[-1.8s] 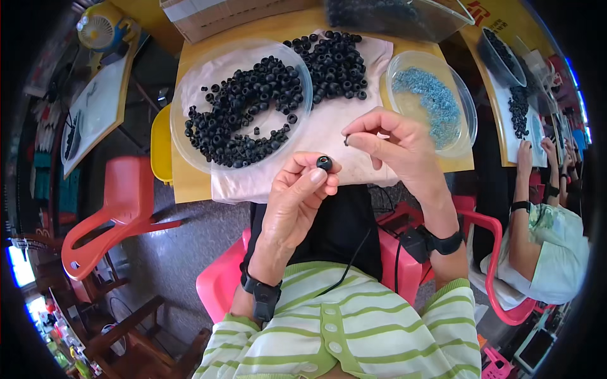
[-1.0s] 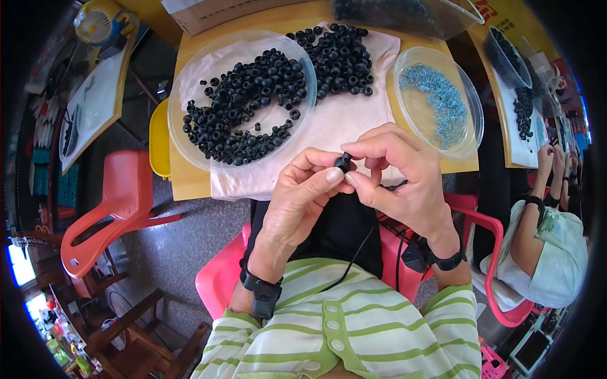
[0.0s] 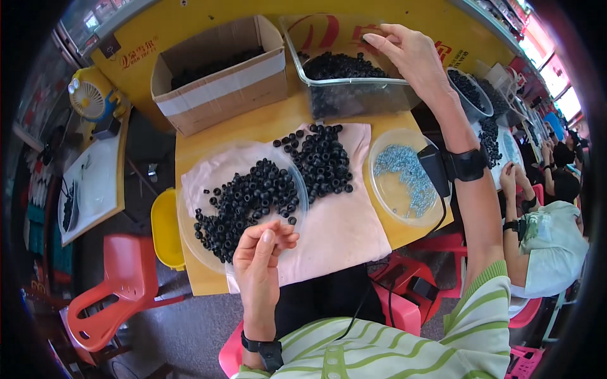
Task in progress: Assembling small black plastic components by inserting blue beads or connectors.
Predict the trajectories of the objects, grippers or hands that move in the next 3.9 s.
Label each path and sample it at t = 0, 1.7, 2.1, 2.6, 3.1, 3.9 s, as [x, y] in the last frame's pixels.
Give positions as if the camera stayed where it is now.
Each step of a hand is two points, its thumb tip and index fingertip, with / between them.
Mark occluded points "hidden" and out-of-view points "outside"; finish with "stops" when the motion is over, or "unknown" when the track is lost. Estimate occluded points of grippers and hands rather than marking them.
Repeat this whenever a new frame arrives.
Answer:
left hand: [265, 233]/[275, 225] [261, 287]/[267, 278] [307, 284]/[315, 276] [342, 251]/[348, 246] [335, 250]/[340, 245] [337, 253]/[343, 248]

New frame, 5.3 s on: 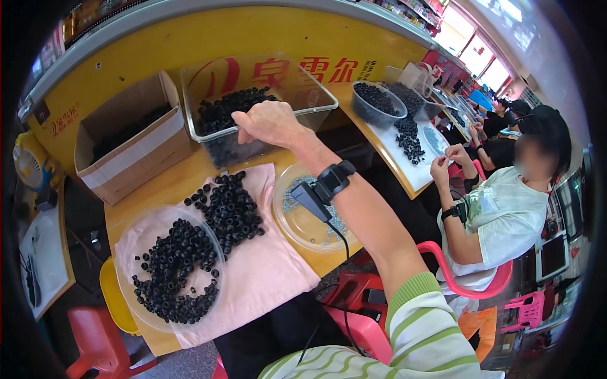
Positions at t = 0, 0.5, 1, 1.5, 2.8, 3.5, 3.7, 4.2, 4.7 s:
right hand: [240, 120]/[249, 141] [250, 121]/[257, 145] [254, 124]/[265, 143] [240, 107]/[248, 126] [297, 305]/[268, 283] [350, 349]/[322, 347] [330, 318]/[294, 312] [268, 230]/[253, 222] [248, 259]/[237, 263]

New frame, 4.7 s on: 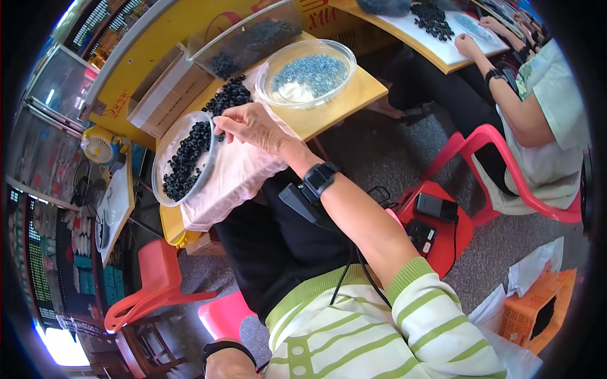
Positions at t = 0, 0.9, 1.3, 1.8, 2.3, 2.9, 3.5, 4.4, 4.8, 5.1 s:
left hand: [217, 332]/[328, 329] [211, 312]/[337, 305] [203, 313]/[336, 310] [205, 313]/[350, 310] [204, 316]/[364, 314] [195, 359]/[390, 359] unknown
right hand: [217, 121]/[220, 134] [216, 136]/[222, 145] [217, 133]/[223, 141] [217, 134]/[220, 142] [215, 135]/[221, 142] [219, 129]/[230, 140] [222, 128]/[231, 139] [217, 129]/[223, 140] [217, 132]/[224, 140] [212, 136]/[219, 143]

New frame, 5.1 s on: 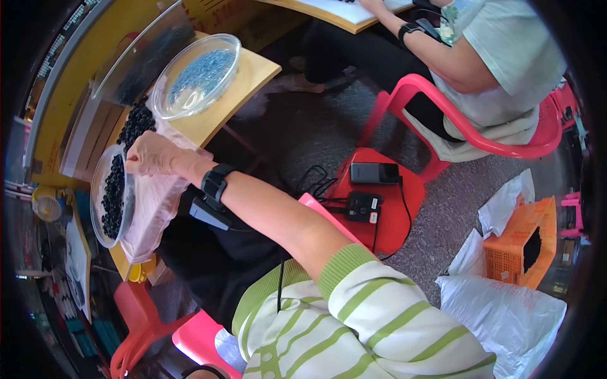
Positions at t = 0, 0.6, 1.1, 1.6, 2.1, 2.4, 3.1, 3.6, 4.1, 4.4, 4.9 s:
right hand: [128, 164]/[138, 169] [131, 165]/[140, 169] [132, 165]/[141, 169] [139, 160]/[150, 163] [136, 164]/[149, 168] stops

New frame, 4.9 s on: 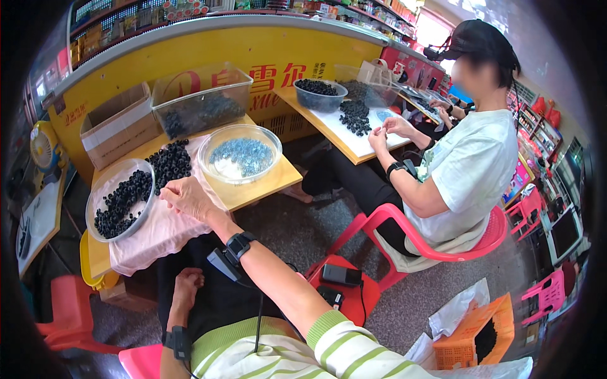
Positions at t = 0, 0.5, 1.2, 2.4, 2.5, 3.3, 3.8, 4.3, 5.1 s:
left hand: [197, 274]/[200, 271] [213, 305]/[215, 311] [213, 314]/[209, 316] [208, 290]/[211, 301] [205, 287]/[209, 298] [180, 277]/[189, 284] stops

